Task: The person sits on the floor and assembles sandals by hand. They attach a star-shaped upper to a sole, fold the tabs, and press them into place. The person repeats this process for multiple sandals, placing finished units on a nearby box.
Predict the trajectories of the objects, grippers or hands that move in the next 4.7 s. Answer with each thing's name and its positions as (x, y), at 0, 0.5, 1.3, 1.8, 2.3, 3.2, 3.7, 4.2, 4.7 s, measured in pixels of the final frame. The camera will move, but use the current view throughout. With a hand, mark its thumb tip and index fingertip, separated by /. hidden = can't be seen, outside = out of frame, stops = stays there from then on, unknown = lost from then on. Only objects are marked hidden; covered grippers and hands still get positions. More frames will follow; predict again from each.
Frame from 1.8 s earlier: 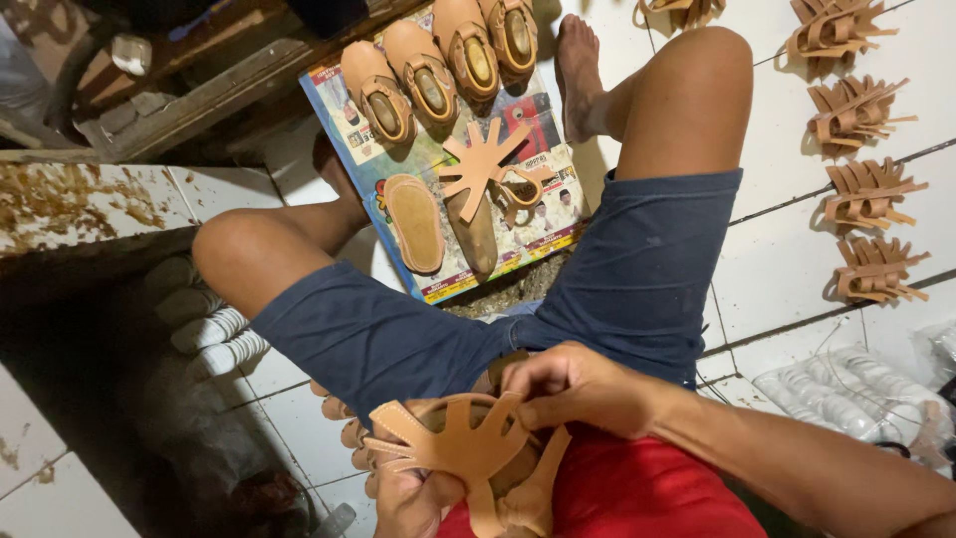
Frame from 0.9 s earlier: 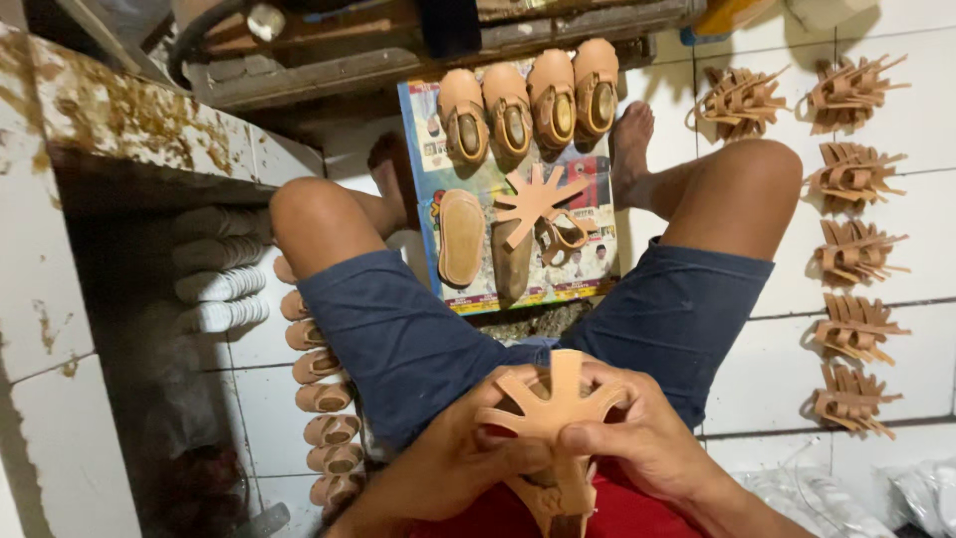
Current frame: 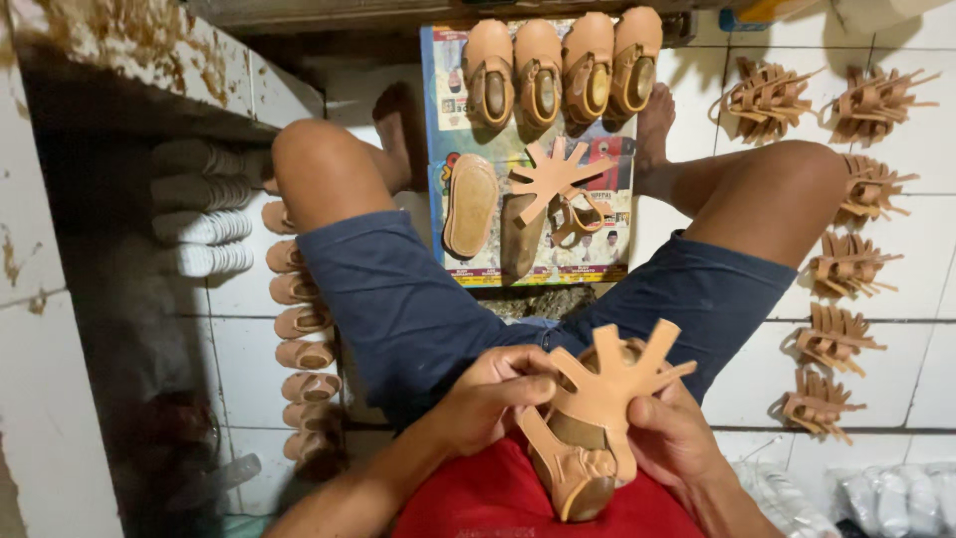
tan strappy sandal on a shoe last: (590, 424) (546, 387) (599, 434) (607, 449) (619, 501) (560, 437) (558, 447) stops
left hand: (546, 387)/(557, 378) (507, 361)/(530, 324) (567, 390)/(576, 391) (570, 412)/(575, 415) (570, 514)/(625, 475) (552, 414)/(543, 373) (558, 431)/(556, 389) (563, 441)/(555, 384) (553, 446)/(549, 392)
right hand: (640, 401)/(605, 349) (577, 367)/(548, 318) (664, 417)/(619, 365) (666, 456)/(623, 404) outside/(641, 519) (583, 396)/(565, 327) (569, 358)/(578, 367) (565, 367)/(579, 375) (582, 366)/(573, 339)

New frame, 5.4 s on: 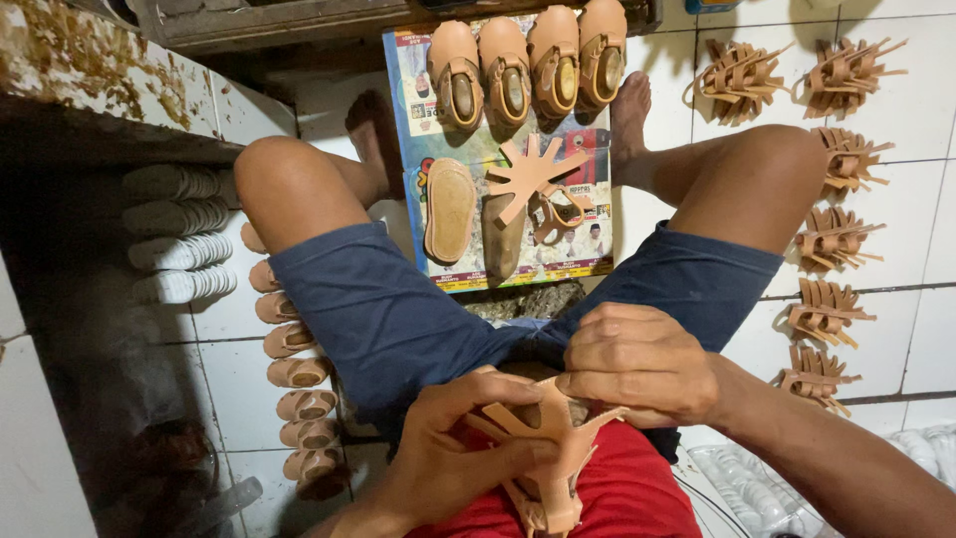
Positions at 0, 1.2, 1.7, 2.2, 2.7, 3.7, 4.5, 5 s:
tan strappy sandal on a shoe last: (548, 451) (564, 467) (518, 445) (520, 452) (539, 489) (541, 453) (557, 459) (569, 454)
left hand: (545, 456)/(539, 400) (566, 486)/(552, 410) (485, 423)/(483, 375) (486, 436)/(487, 382) (518, 510)/(529, 442) (529, 436)/(533, 384) (549, 461)/(537, 362) (533, 404)/(539, 414)
right hand: (592, 413)/(569, 379) (612, 452)/(578, 420) (551, 381)/(539, 375) (555, 386)/(547, 391) (575, 460)/(443, 367) (572, 374)/(569, 386) (598, 423)/(572, 292) (606, 429)/(594, 376)

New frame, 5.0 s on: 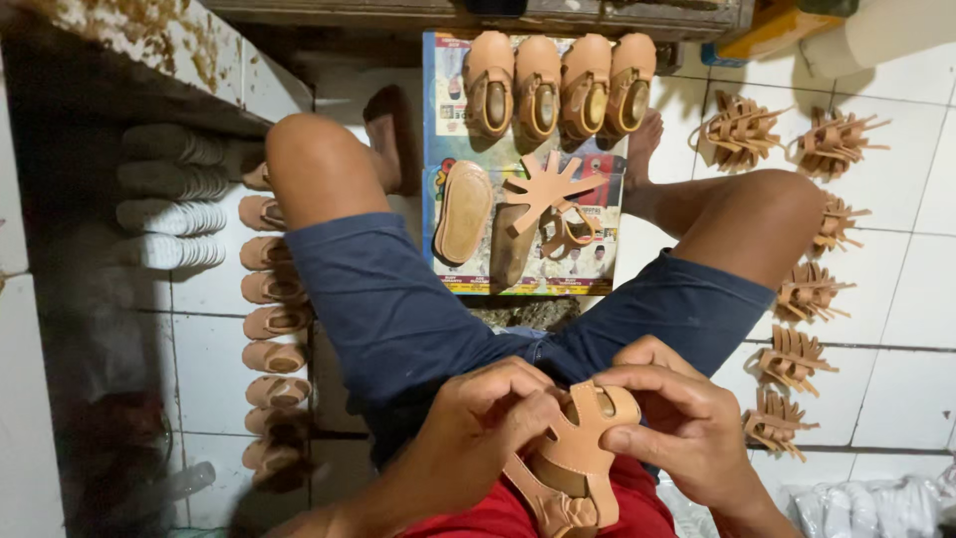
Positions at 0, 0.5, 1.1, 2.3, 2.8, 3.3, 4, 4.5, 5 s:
tan strappy sandal on a shoe last: (574, 460) (577, 488) (570, 469) (478, 297) (531, 278) (539, 285) (536, 294) (601, 194) (474, 211)
left hand: (546, 407)/(549, 418) (565, 438)/(634, 381) (551, 420)/(554, 417) (449, 293)/(461, 262) (510, 282)/(514, 249) (565, 341)/(553, 279) (506, 300)/(502, 249) (594, 253)/(573, 233) (457, 255)/(438, 235)
right hand: (610, 440)/(601, 387) (639, 508)/(609, 431) (592, 462)/(579, 395) (569, 336)/(573, 284) (561, 335)/(593, 282) (575, 347)/(608, 295) (569, 355)/(605, 307) (645, 247)/(633, 230) (502, 268)/(506, 209)

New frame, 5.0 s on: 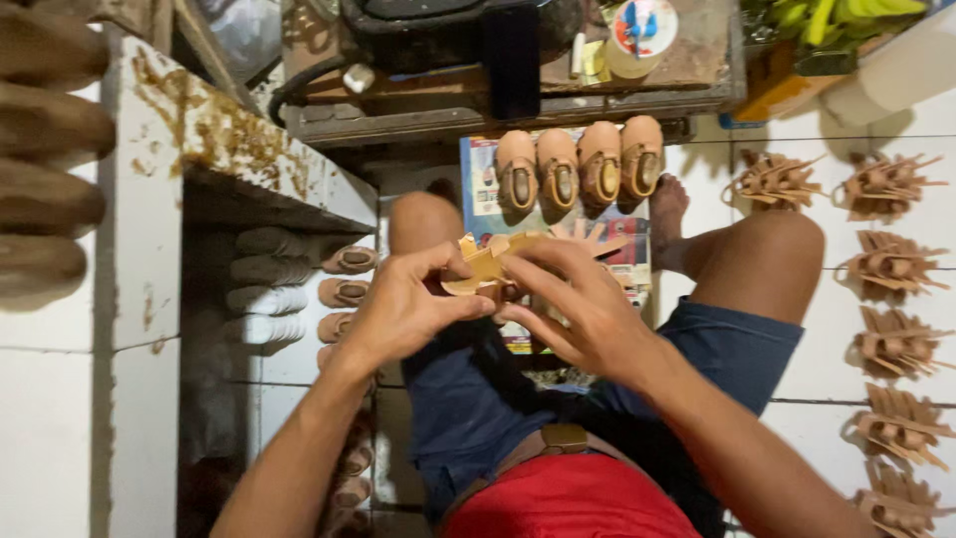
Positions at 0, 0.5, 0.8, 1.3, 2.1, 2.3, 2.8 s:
tan strappy sandal on a shoe last: (493, 269) (456, 286) (465, 287) (459, 288) (460, 293) (457, 292) (473, 305)
left hand: (484, 307)/(469, 291) (455, 295)/(447, 282) (455, 292)/(448, 281) (453, 292)/(449, 278) (459, 294)/(451, 283) (461, 297)/(454, 284) (468, 337)/(451, 299)
right hand: (518, 313)/(514, 264) (464, 278)/(474, 268) (473, 248)/(464, 249) (457, 282)/(473, 268) (460, 279)/(467, 267) (460, 281)/(457, 263) (472, 328)/(477, 242)

